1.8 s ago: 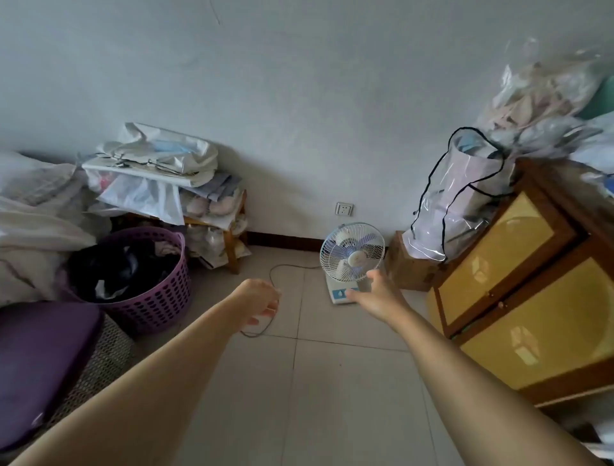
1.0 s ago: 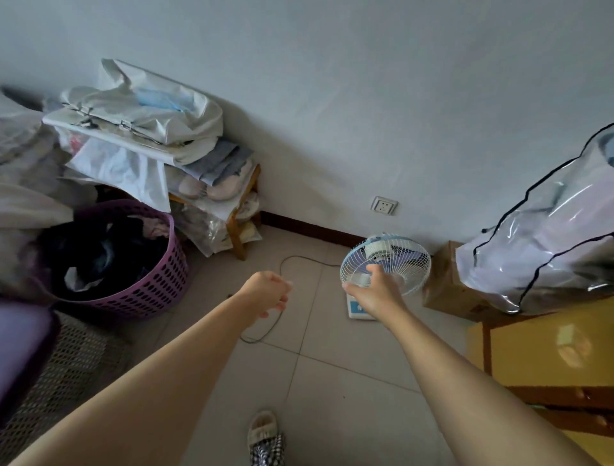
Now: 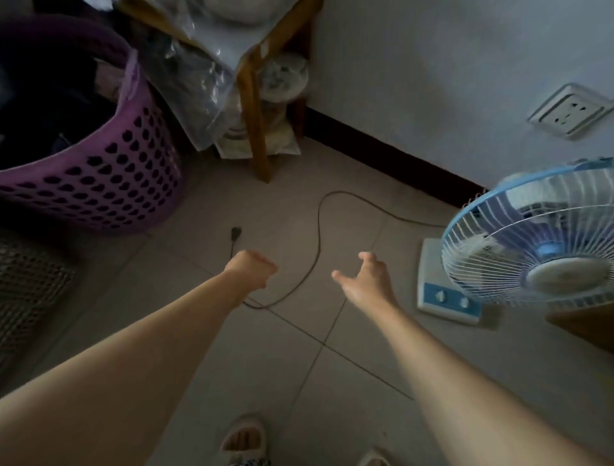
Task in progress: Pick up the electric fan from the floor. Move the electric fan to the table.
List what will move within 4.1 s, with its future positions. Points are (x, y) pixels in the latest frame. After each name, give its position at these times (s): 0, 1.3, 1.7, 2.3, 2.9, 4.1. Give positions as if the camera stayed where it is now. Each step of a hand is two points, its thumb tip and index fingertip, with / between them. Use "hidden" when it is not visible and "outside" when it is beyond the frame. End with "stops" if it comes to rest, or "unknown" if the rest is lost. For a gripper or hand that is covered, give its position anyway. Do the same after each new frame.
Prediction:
white and blue electric fan: (523, 252) (523, 252) (523, 252) (523, 252) (523, 252) (481, 236)
grey power cord with plug: (319, 252) (314, 273) (318, 267) (330, 262) (412, 296) (392, 303)
left hand: (273, 266)/(275, 270) (255, 256)/(244, 249) (274, 249)/(277, 246) (340, 237)/(347, 242) (417, 279)/(424, 281) (437, 272)/(415, 269)
right hand: (332, 270)/(360, 253) (307, 254)/(315, 240) (313, 255)/(309, 250) (370, 293)/(373, 278) (437, 308)/(452, 300) (449, 286)/(479, 291)

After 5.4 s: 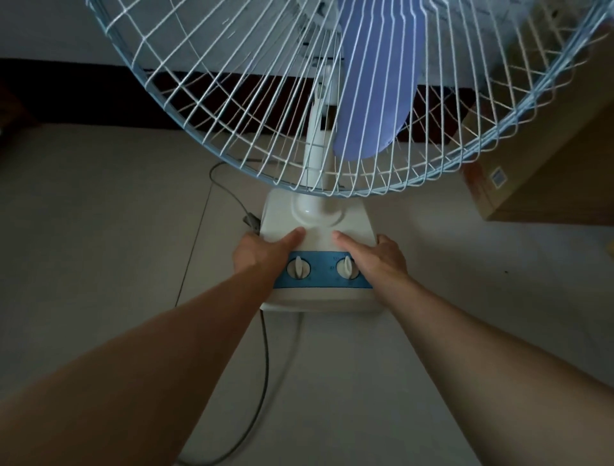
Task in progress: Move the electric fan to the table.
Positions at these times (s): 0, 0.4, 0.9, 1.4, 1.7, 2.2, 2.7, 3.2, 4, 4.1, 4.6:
white and blue electric fan: (326, 125) (334, 97) outside hidden hidden hidden hidden hidden hidden hidden hidden
grey power cord with plug: (263, 322) (252, 331) (224, 293) hidden hidden hidden hidden hidden hidden hidden hidden
left hand: (299, 225)/(269, 240) (299, 227)/(264, 242) (309, 100)/(235, 142) unknown
right hand: (333, 229)/(375, 234) (338, 233)/(373, 243) (379, 114)/(411, 165) unknown

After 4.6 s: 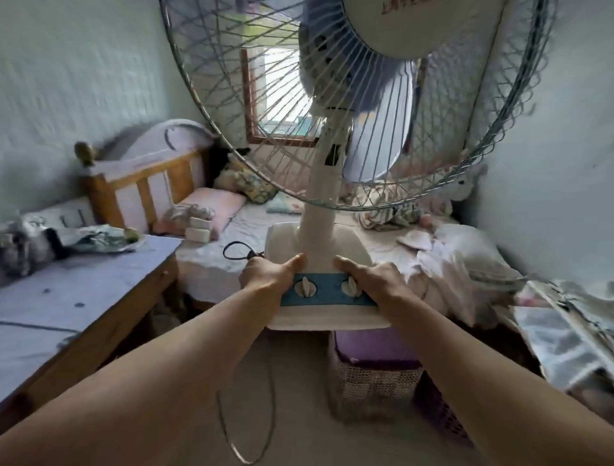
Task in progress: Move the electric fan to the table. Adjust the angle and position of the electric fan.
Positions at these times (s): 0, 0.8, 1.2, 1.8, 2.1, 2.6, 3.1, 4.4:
white and blue electric fan: (334, 135) (79, 143) (2, 153) outside (10, 228) (31, 239) (31, 245) (37, 242)
grey power cord with plug: (270, 360) (90, 326) (0, 311) (30, 317) (55, 327) (79, 326) (86, 328) (96, 321)
left hand: (305, 251)/(277, 272) (93, 242)/(66, 270) (12, 244)/outside (16, 271)/outside (33, 287)/(8, 319) (56, 292)/(40, 321) (61, 297)/(42, 326) (41, 305)/(42, 320)
right hand: (334, 257)/(353, 277) (122, 240)/(149, 249) (45, 240)/(75, 251) (40, 265)/(64, 271) (57, 279)/(77, 283) (77, 284)/(94, 286) (79, 286)/(102, 287) (84, 279)/(100, 276)

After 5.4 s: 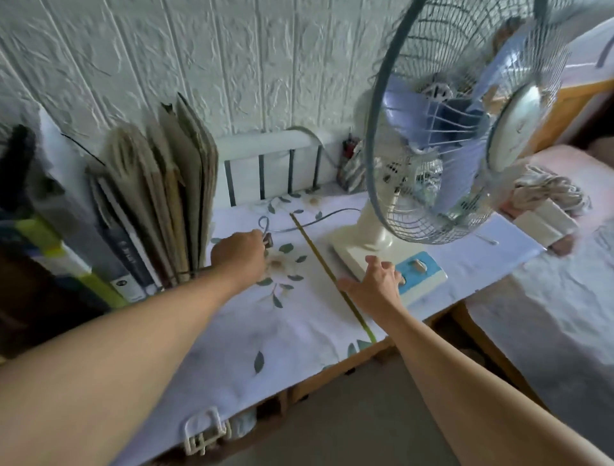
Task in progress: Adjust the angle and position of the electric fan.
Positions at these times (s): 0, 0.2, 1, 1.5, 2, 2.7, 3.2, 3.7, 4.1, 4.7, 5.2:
white and blue electric fan: (427, 159) (427, 159) (427, 159) (427, 159) (426, 151) (438, 155) (432, 159) (438, 164) (440, 165) (438, 159) (440, 140)
grey power cord with plug: (264, 235) (263, 255) (334, 315) stops
left hand: (255, 245)/(252, 242) (254, 266)/(254, 261) (282, 252)/(264, 215) (349, 229)/(348, 193) (387, 204)/(387, 184) (408, 215)/(387, 190) (390, 226)/(403, 205) (422, 230)/(404, 211) (417, 238)/(409, 213) (422, 233)/(408, 209) (399, 216)/(391, 183)
right hand: (340, 276)/(367, 257) (328, 277)/(359, 261) (331, 279)/(358, 255) (351, 279)/(378, 248) (373, 273)/(375, 245) (410, 264)/(403, 240) (353, 276)/(401, 248) (400, 298)/(406, 247) (407, 295)/(404, 249) (420, 278)/(406, 250) (423, 258)/(472, 201)

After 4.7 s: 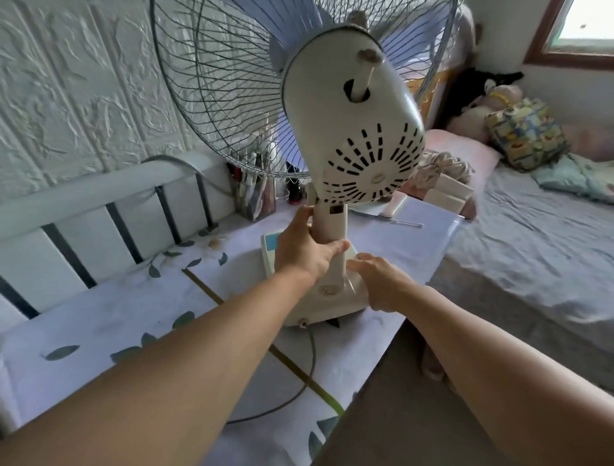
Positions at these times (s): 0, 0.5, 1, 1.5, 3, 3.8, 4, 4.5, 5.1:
white and blue electric fan: (336, 149) (327, 117) (322, 124) (337, 142) (342, 137) (342, 133) (342, 132) (332, 137) (328, 136)
left hand: (349, 240)/(322, 216) (310, 227)/(288, 189) (284, 184)/(267, 154) (296, 199)/(299, 186) (313, 190)/(310, 195) (314, 195)/(312, 194) (314, 196)/(309, 194) (315, 197)/(314, 197) (315, 199)/(306, 191)
right hand: (366, 295)/(340, 266) (361, 274)/(390, 182) (288, 169)/(393, 64) (297, 150)/(394, 66) (298, 143)/(388, 66) (302, 133)/(390, 58) (300, 130)/(381, 65) (297, 111)/(375, 65) (292, 107)/(365, 74)

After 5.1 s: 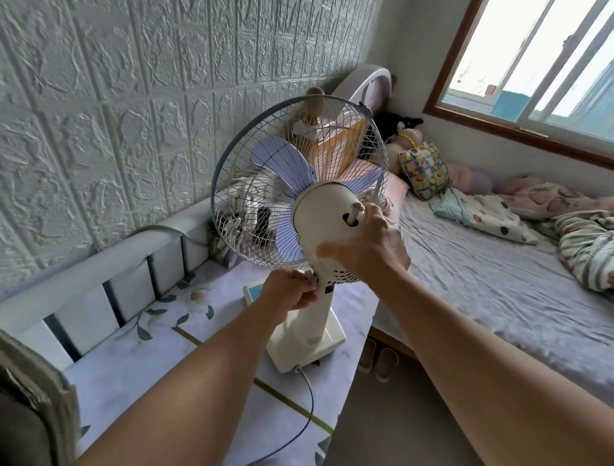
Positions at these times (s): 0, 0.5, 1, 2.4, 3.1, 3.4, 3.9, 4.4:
left hand: (314, 285)/(311, 283) (317, 284)/(310, 280) (316, 278)/(313, 286) (311, 281)/(305, 284) (317, 280)/(315, 279) (315, 284)/(306, 278) (314, 282)/(308, 275) (297, 286)/(289, 263)

